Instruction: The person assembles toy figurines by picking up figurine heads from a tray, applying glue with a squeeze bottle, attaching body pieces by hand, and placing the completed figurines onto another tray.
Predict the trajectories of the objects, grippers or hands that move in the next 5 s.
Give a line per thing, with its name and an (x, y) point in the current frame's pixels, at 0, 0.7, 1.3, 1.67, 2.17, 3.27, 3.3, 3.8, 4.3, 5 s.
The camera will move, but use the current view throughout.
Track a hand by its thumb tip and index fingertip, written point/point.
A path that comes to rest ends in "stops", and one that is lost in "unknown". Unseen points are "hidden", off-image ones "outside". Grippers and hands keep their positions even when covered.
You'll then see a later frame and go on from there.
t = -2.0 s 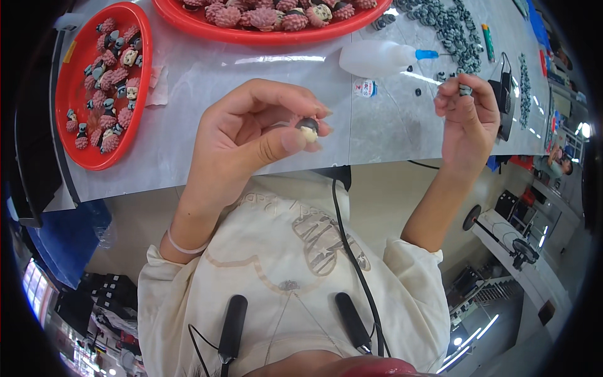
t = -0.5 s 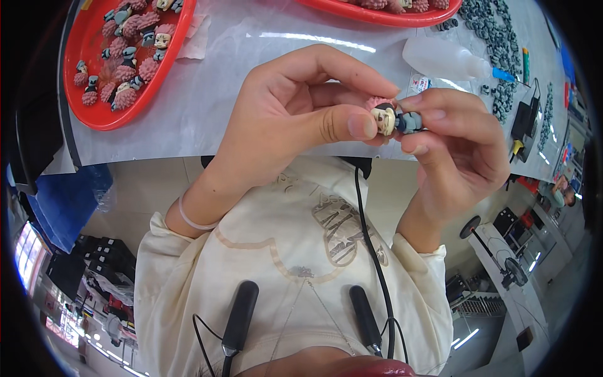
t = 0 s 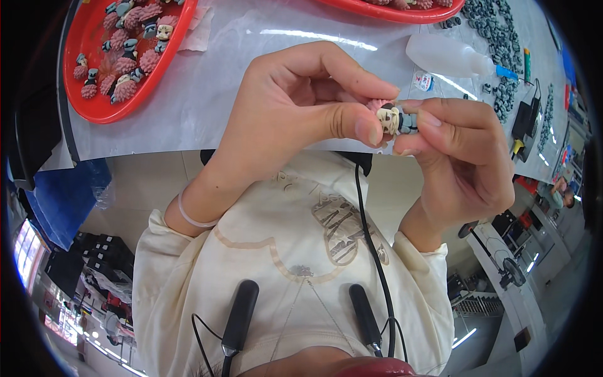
pink-haired figurine head: (386, 117) (384, 87) (398, 108) (394, 107) (390, 100) hidden hidden hidden hidden hidden
grey-blue figurine body: (409, 123) (367, 98) (419, 115) (416, 115) (390, 122) hidden hidden hidden hidden hidden
left hand: (387, 130)/(380, 89) (387, 116)/(393, 42) (383, 117)/(381, 72) (383, 116)/(383, 81) (386, 105)/(397, 66) (142, 26)/outside (137, 28)/outside (157, 12)/outside outside outside
right hand: (398, 131)/(424, 121) (415, 133)/(441, 113) (409, 121)/(434, 107) (404, 124)/(427, 116) (384, 131)/(423, 95) (406, 110)/(426, 91) (407, 109)/(424, 91) (409, 112)/(408, 96) (404, 114)/(404, 104) unknown

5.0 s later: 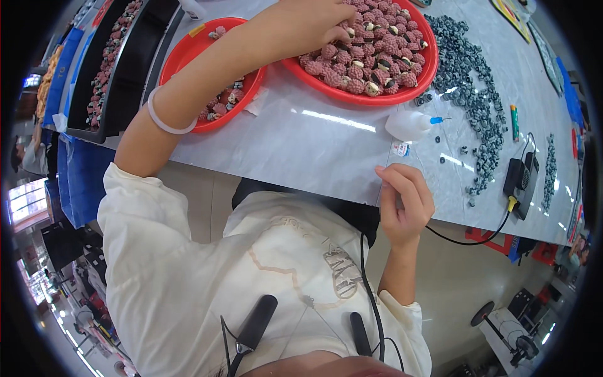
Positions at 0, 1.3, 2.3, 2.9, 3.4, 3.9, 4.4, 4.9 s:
white glue squeeze bottle with blue nozzle: (409, 125) (440, 170) (442, 180) (458, 164) (402, 124) stops
pink-haired figurine head: hidden (356, 144) (357, 150) (362, 151) (355, 156) (357, 159) (356, 161) (360, 165)
grey-blue figurine body: hidden hidden hidden hidden hidden hidden (421, 181) (380, 171)
left hand: (344, 31)/(346, 21) (350, 153)/(355, 136) (358, 158)/(364, 131) (362, 158)/(368, 135) (356, 158)/(359, 140) (356, 165)/(364, 145) (354, 163)/(362, 144) (357, 169)/(364, 142)

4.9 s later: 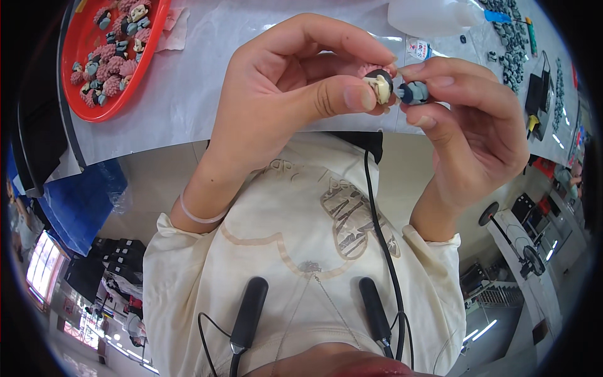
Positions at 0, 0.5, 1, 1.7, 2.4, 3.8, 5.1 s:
white glue squeeze bottle with blue nozzle: (433, 16) (433, 16) (433, 16) (433, 16) (433, 16) (499, 85) (509, 63)
pink-haired figurine head: (378, 85) (378, 85) (213, 13) hidden hidden hidden hidden
pink-haired figurine head: hidden hidden hidden hidden hidden (356, 50) (367, 59)
left hand: (381, 97)/(372, 43) (386, 103)/(374, 49) (240, 40)/outside (119, 48)/(116, 10) (119, 23)/outside (356, 64)/(361, 23) (371, 69)/(365, 29)
right hand: (412, 111)/(446, 77) (396, 96)/(422, 84) (415, 117)/(431, 76) (416, 81)/(415, 63) (415, 81)/(412, 67) (504, 112)/(502, 56) (507, 89)/(515, 52)

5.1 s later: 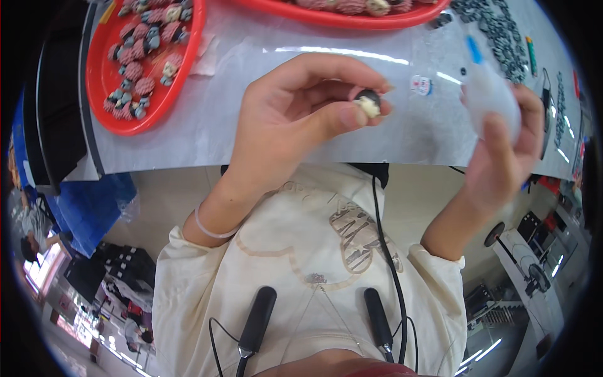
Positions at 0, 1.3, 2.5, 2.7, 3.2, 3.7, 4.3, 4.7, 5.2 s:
white glue squeeze bottle with blue nozzle: (490, 99) (426, 59) stops
pink-haired figurine head: (367, 103) (361, 108) (375, 121) (374, 128) (369, 110) hidden hidden hidden hidden
grey-blue figurine body: hidden (499, 62) (404, 124) (400, 130) (389, 112) hidden hidden hidden hidden
left hand: (369, 114)/(366, 74) (365, 123)/(363, 84) (356, 129)/(354, 80) (372, 140)/(372, 92) (379, 128)/(374, 84) (162, 40)/outside (150, 74)/(141, 34) (131, 19)/outside outside
right hand: (494, 118)/(505, 78) (505, 68)/(509, 55) (402, 143)/(432, 115) (398, 147)/(424, 122) (380, 131)/(401, 111) (401, 128)/(400, 110) (415, 125)/(410, 110) (430, 128)/(431, 113) (461, 119)/(461, 105)

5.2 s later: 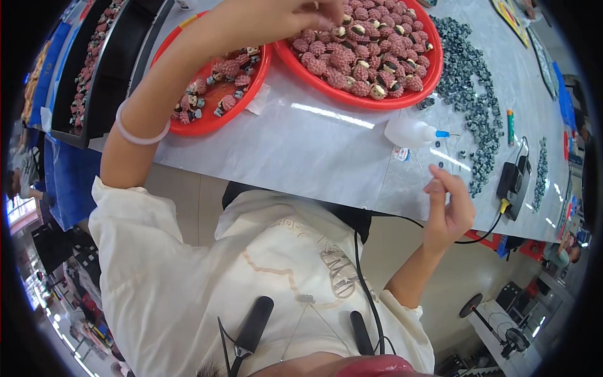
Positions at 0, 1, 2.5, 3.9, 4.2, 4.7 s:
white glue squeeze bottle with blue nozzle: (410, 132) (464, 186) (465, 194) (413, 144) stops
pink-haired figurine head: hidden (364, 156) (369, 161) (368, 176) stops
left hand: (328, 28)/(332, 22) (358, 156)/(372, 146) (370, 169)/(375, 144) (365, 182)/(376, 164) (361, 182)/(374, 163) (364, 177)/(373, 162)
right hand: (434, 181)/(435, 170) (486, 203)/(485, 158) (471, 211)/(494, 174) (468, 134)/(473, 128) (475, 135)/(480, 127) (475, 134)/(480, 127)

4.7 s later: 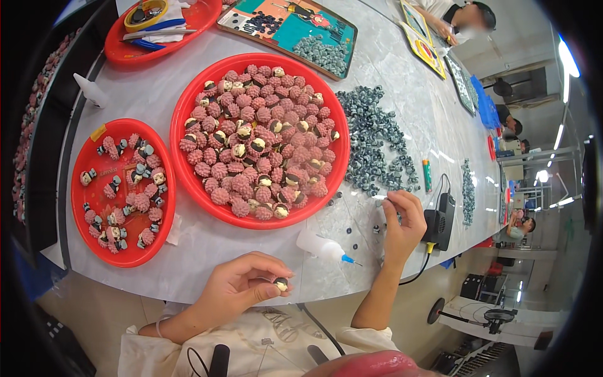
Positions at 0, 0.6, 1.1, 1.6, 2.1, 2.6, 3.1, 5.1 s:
pink-haired figurine head: (281, 284) (281, 285) (281, 285) (280, 286) (281, 284) (281, 284) (282, 284) (263, 261)
left hand: (278, 290)/(284, 273) (279, 294)/(287, 273) (280, 294)/(288, 274) (279, 291)/(285, 274) (280, 290)/(286, 273) (279, 290)/(285, 273) (279, 292)/(287, 273) (258, 262)/(263, 247)

